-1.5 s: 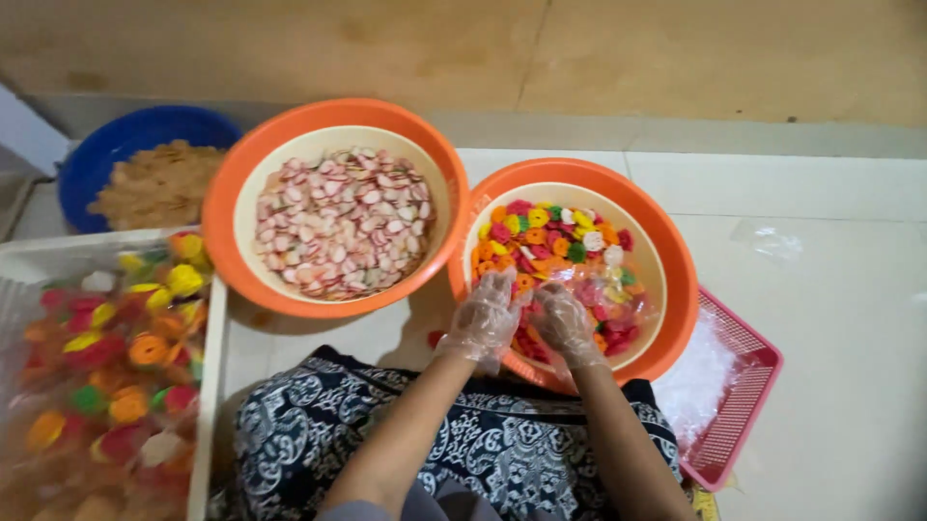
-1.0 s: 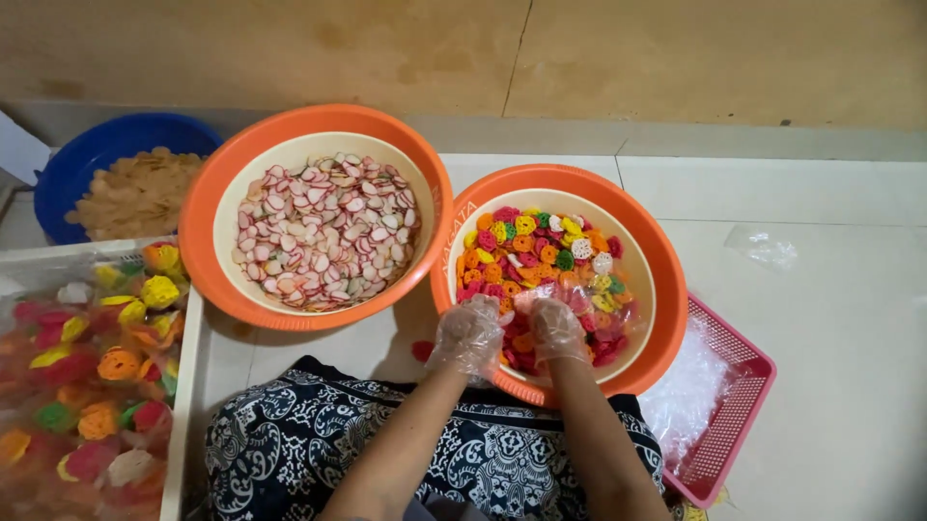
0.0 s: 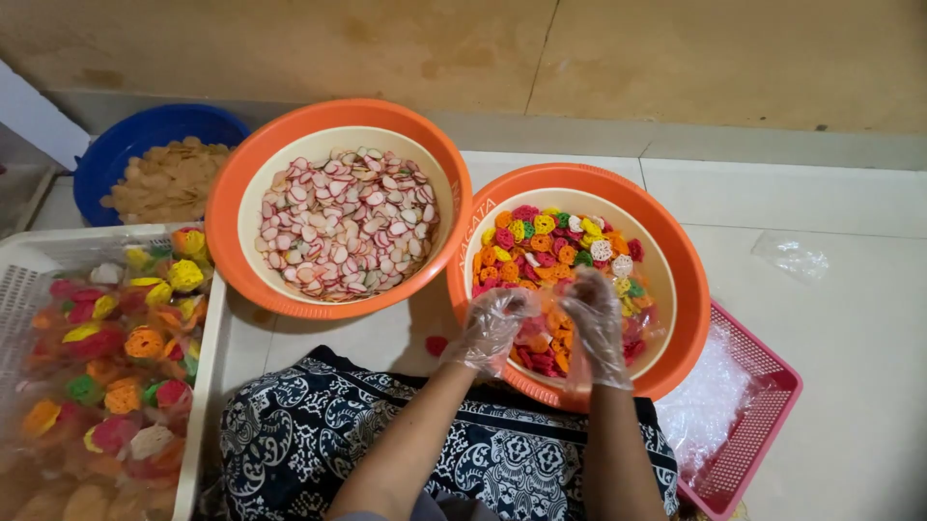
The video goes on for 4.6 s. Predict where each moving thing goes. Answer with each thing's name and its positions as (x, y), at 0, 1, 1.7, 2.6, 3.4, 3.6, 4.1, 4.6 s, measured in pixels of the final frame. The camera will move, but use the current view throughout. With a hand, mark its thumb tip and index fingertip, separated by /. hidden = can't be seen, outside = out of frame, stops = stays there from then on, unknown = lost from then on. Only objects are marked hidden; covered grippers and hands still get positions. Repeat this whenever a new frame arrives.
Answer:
small clear plastic bag: (539, 304) (535, 328) (544, 296) (537, 303) (532, 301) (533, 296) (542, 299) (543, 300)
orange flower cracker: hidden hidden hidden hidden hidden hidden (569, 287) (551, 307)
left hand: (528, 316)/(519, 301) (527, 328)/(516, 313) (531, 303)/(525, 287) (562, 354)/(530, 264) (559, 336)/(531, 251) (556, 333)/(528, 250) (554, 326)/(523, 251) (554, 322)/(524, 254)
right hand: (553, 299)/(574, 279) (564, 323)/(554, 320) (583, 309)/(583, 296) (544, 319)/(544, 313) (528, 334)/(535, 328) (532, 343)/(533, 341) (574, 291)/(579, 281) (557, 287)/(557, 288)

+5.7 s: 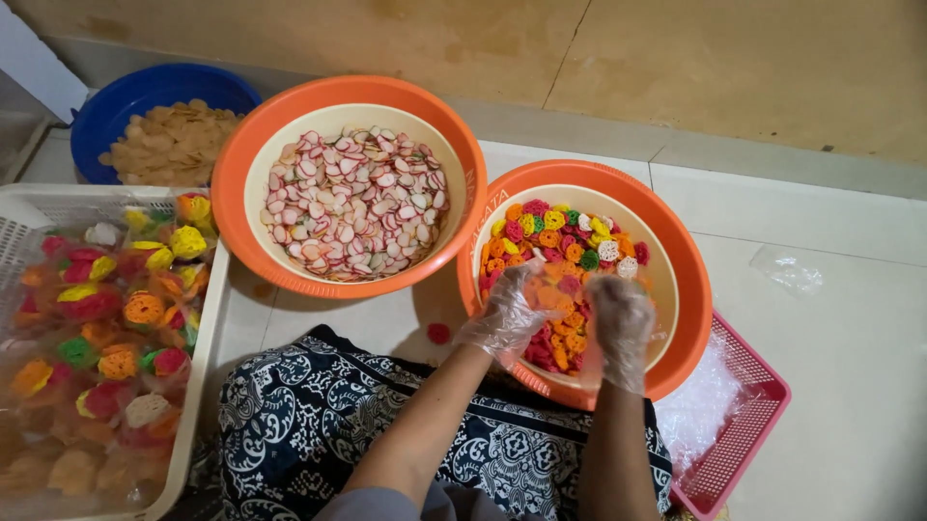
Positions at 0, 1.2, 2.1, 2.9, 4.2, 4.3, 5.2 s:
left hand: (557, 314)/(533, 253) (565, 314)/(537, 259) (563, 305)/(545, 260) (539, 278)/(541, 282) (520, 268)/(536, 272) (517, 267)/(532, 273) (520, 273)/(537, 281)
right hand: (581, 285)/(586, 286) (546, 327)/(547, 320) (568, 271)/(573, 270) (576, 280)/(559, 267) (549, 338)/(547, 337) (549, 335)/(551, 340) (585, 271)/(583, 264)

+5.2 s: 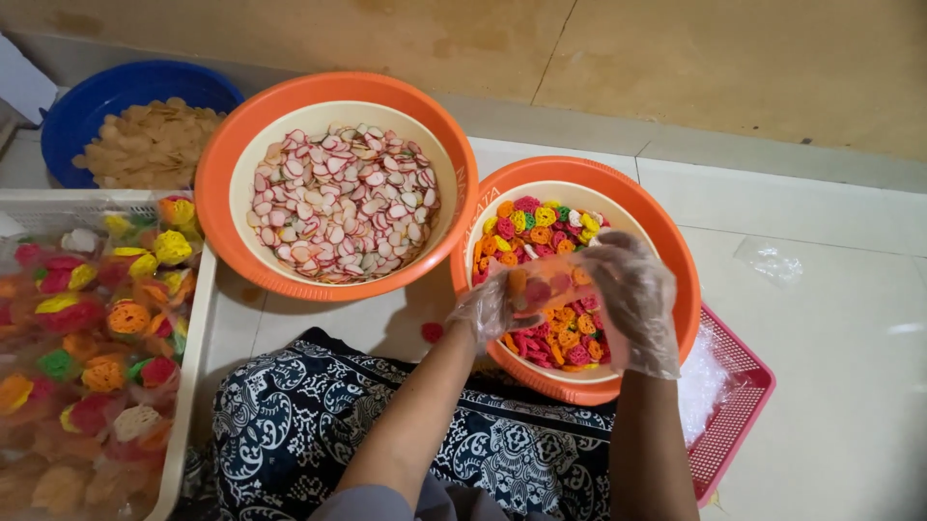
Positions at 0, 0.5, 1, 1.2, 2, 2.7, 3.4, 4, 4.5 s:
small clear plastic bag: (542, 287) (536, 280) (535, 281) (534, 283) (539, 283) (530, 276) (526, 272) (518, 269) (529, 277)
orange flower cracker: hidden hidden hidden hidden (595, 261) (517, 281) (514, 277) (508, 275) (519, 283)
left hand: (516, 265)/(533, 273) (519, 262)/(527, 271) (521, 265)/(526, 274) (520, 265)/(529, 273) (520, 266)/(532, 276) (509, 247)/(520, 269) (503, 288)/(531, 265) (501, 247)/(520, 260) (510, 260)/(523, 268)
right hand: (581, 262)/(580, 255) (557, 311)/(556, 310) (547, 319)/(548, 316) (545, 325)/(543, 321) (580, 271)/(588, 255) (599, 261)/(606, 249) (543, 231)/(549, 227) (554, 280)/(554, 266) (573, 267)/(573, 259)

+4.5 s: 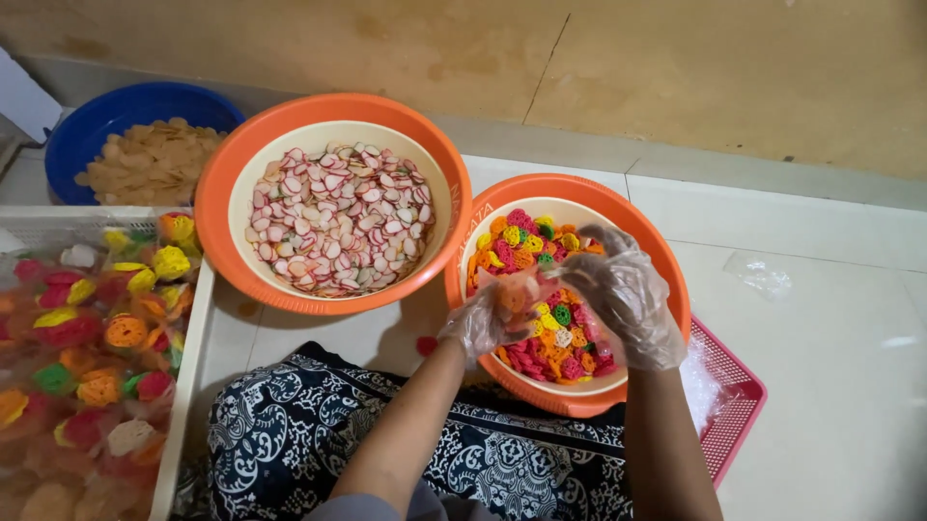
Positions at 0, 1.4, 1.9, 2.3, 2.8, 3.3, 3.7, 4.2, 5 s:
yellow flower cracker: hidden (579, 274) (545, 288) (516, 299) (512, 297) (514, 301) (510, 299) (507, 297) hidden
yellow flower cracker: hidden hidden hidden hidden hidden (541, 274) (530, 282) (525, 282) (506, 295)
left hand: (504, 276)/(517, 283) (495, 272)/(518, 284) (509, 279)/(516, 302) (505, 275)/(519, 284) (505, 274)/(510, 278) (507, 274)/(518, 282) (504, 269)/(520, 275) (497, 275)/(511, 276) (493, 270)/(509, 290)
right hand: (565, 281)/(565, 273) (569, 281)/(575, 272) (537, 265)/(535, 251) (572, 283)/(570, 274) (548, 324)/(546, 321) (550, 272)/(549, 270) (581, 254)/(584, 252) (515, 318)/(516, 319) (515, 315)/(509, 314)

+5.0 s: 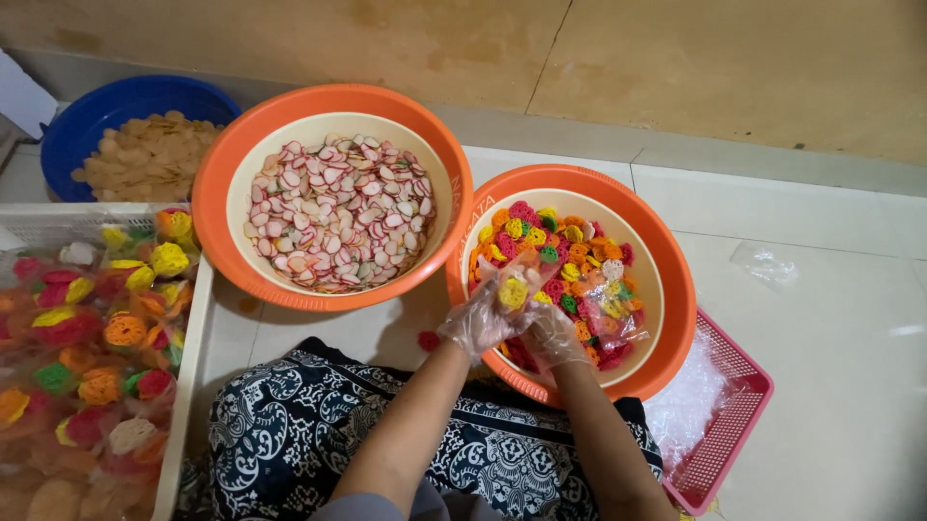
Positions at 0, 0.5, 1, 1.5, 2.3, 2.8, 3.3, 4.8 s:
red flower cracker: hidden (543, 307) (543, 275) (523, 290) (522, 289) (523, 289) hidden hidden
right hand: (522, 310)/(516, 309) (543, 309)/(541, 306) (539, 271)/(542, 273) (568, 252)/(575, 255) (514, 335)/(517, 330) (542, 312)/(542, 306) (543, 278)/(546, 275) (554, 249)/(557, 241)

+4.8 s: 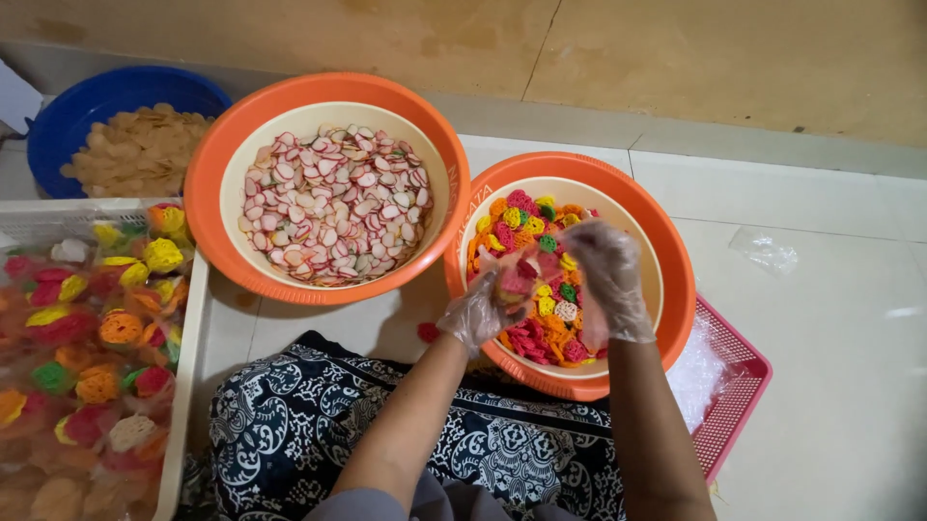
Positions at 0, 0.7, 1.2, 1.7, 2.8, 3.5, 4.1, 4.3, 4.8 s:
small clear plastic bag: (517, 278) (515, 273) (515, 280) (517, 276) (518, 273) (519, 279) (520, 302) (484, 315) (346, 280)
orange flower cracker: hidden (557, 297) (527, 278) (517, 277) (518, 274) hidden hidden hidden hidden
yellow flower cracker: hidden hidden hidden hidden (574, 242) (518, 278) (439, 276) (411, 276) (338, 274)
left hand: (502, 256)/(518, 269) (502, 271)/(508, 279) (509, 273)/(521, 275) (500, 269)/(516, 272) (501, 270)/(511, 272) (503, 264)/(518, 266) (522, 268)/(520, 251) (511, 271)/(495, 264) (303, 254)/(302, 261)
right hand: (552, 238)/(555, 230) (570, 302)/(568, 297) (537, 259)/(536, 250) (567, 244)/(566, 233) (577, 250)/(581, 239) (534, 274)/(534, 265) (529, 303)/(532, 303) (503, 310)/(506, 304) (379, 258)/(379, 250)

